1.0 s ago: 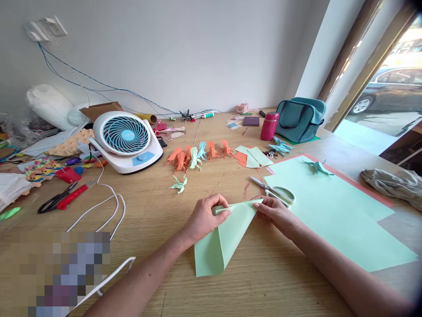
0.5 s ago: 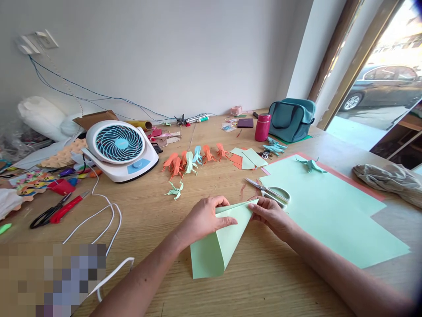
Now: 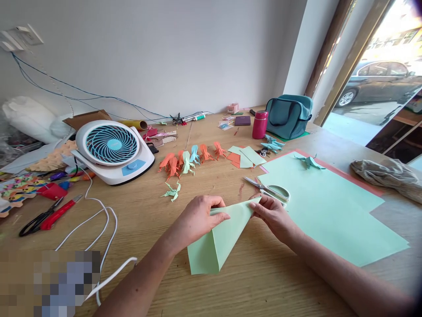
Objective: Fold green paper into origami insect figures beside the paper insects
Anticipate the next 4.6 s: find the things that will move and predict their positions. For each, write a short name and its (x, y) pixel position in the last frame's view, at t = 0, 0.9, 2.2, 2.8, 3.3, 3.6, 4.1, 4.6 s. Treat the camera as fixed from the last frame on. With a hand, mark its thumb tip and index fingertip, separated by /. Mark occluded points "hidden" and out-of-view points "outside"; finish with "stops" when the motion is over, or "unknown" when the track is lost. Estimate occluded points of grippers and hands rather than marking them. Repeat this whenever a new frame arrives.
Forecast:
light green folded paper: (218, 234) (219, 231) (216, 243) (218, 242) (218, 243) (218, 244) (218, 243) (215, 244)
left hand: (228, 215)/(223, 219) (225, 215)/(219, 221) (229, 222)/(224, 229) stops
right hand: (251, 203)/(249, 207) (253, 204)/(251, 218) (249, 212)/(243, 220) (250, 212)/(240, 211) (250, 212)/(241, 213) (250, 211)/(240, 214) (250, 210)/(243, 221) (247, 213)/(247, 224)

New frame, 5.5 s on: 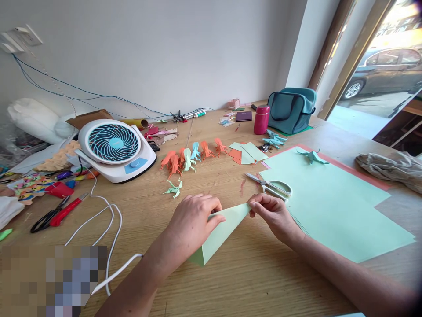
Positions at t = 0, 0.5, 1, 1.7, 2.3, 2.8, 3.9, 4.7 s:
light green folded paper: (216, 234) (216, 225) (219, 226) (216, 224) (212, 223) (210, 232) (216, 233) (208, 228)
left hand: (222, 218)/(217, 220) (217, 214)/(214, 218) (221, 217)/(218, 219) (216, 216)/(211, 216) (213, 209)/(208, 214) (216, 216)/(211, 222) (223, 214)/(222, 215) (238, 261)/(242, 232)
right hand: (250, 203)/(249, 211) (246, 209)/(248, 214) (245, 212)/(247, 218) (245, 212)/(248, 218) (245, 211)/(250, 218) (246, 222)/(248, 226) (251, 228)/(241, 229) (250, 230)/(243, 231)

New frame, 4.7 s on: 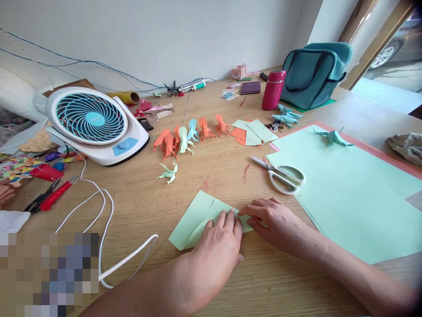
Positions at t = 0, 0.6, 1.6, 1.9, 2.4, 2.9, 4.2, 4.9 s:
light green folded paper: (204, 217) (204, 217) (208, 217) (208, 217) (208, 218) (203, 220) (201, 221) (212, 226)
left hand: (237, 254)/(243, 224) (240, 267)/(242, 217) (246, 280)/(248, 220) (251, 284)/(254, 222) (255, 287)/(257, 224) (257, 286)/(253, 227) (261, 283)/(252, 230) (216, 207)/(210, 213)
right hand: (253, 220)/(244, 221) (253, 220)/(246, 222) (278, 242)/(256, 231) (280, 245)/(261, 233) (280, 250)/(259, 239) (233, 206)/(222, 203) (223, 203)/(212, 202) (225, 200)/(216, 199)

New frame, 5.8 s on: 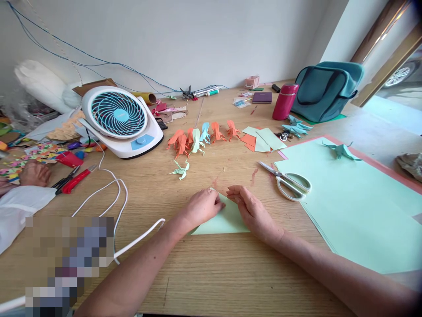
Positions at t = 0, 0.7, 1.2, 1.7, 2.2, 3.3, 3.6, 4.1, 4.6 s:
light green folded paper: (221, 220) (221, 220) (220, 223) (212, 212) stops
left hand: (222, 205)/(217, 210) (222, 205)/(218, 210) (222, 204)/(218, 208) (233, 248)/(243, 236) (241, 266)/(247, 237) (251, 276)/(246, 239) (243, 273)/(243, 235) (232, 272)/(236, 238) (219, 273)/(225, 240)
right hand: (237, 198)/(230, 194) (237, 199)/(230, 190) (240, 210)/(221, 197) (240, 213)/(220, 197) (241, 211)/(221, 198) (236, 206)/(222, 197) stops

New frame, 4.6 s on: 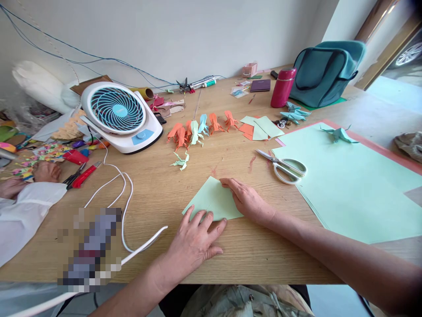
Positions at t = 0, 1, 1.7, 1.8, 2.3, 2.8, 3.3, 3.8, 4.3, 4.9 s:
light green folded paper: (212, 199) (212, 203) (212, 203) (212, 203) (212, 204) (212, 203) (216, 202) (217, 200) (221, 195) (223, 205)
left hand: (220, 250)/(225, 222) (207, 251)/(209, 226) (207, 252)/(203, 226) (206, 251)/(203, 226) (204, 255)/(199, 229) (206, 253)/(204, 223) (207, 262)/(204, 221) (200, 220)/(201, 202) (200, 229)/(205, 205) (200, 227)/(207, 206)
right hand: (236, 192)/(220, 184) (236, 193)/(220, 184) (236, 193)/(220, 184) (236, 193)/(220, 184) (235, 192)/(219, 184) (236, 193)/(220, 184) (238, 182)/(228, 177) (233, 216)/(222, 223) (216, 217)/(208, 214) (242, 242)/(238, 244)

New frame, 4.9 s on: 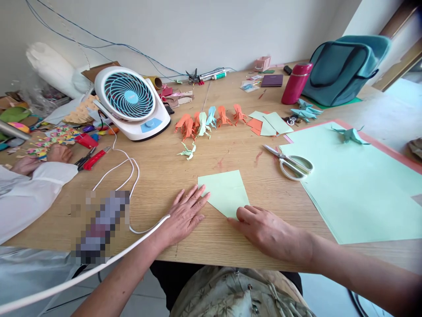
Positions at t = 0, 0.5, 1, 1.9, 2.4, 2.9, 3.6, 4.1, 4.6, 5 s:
light green folded paper: (227, 195) (231, 198) (231, 194) (231, 191) (232, 178) (236, 161) (233, 150) (229, 147) (229, 160) (238, 187)
left hand: (203, 214)/(211, 195) (203, 214)/(211, 195) (210, 206)/(211, 186) (217, 159)/(218, 158) (210, 153)/(211, 149) (218, 159)/(216, 163) (218, 157)/(215, 161) (207, 150)/(206, 160) (210, 157)/(208, 152) (220, 175)/(225, 179)
right hand: (244, 230)/(239, 232) (279, 261)/(282, 273) (264, 253)/(266, 263) (239, 181)/(242, 168) (243, 164)/(249, 166) (253, 150)/(255, 150) (249, 152)/(252, 158) (242, 164)/(247, 174) (254, 159)/(248, 157) (265, 183)/(249, 179)

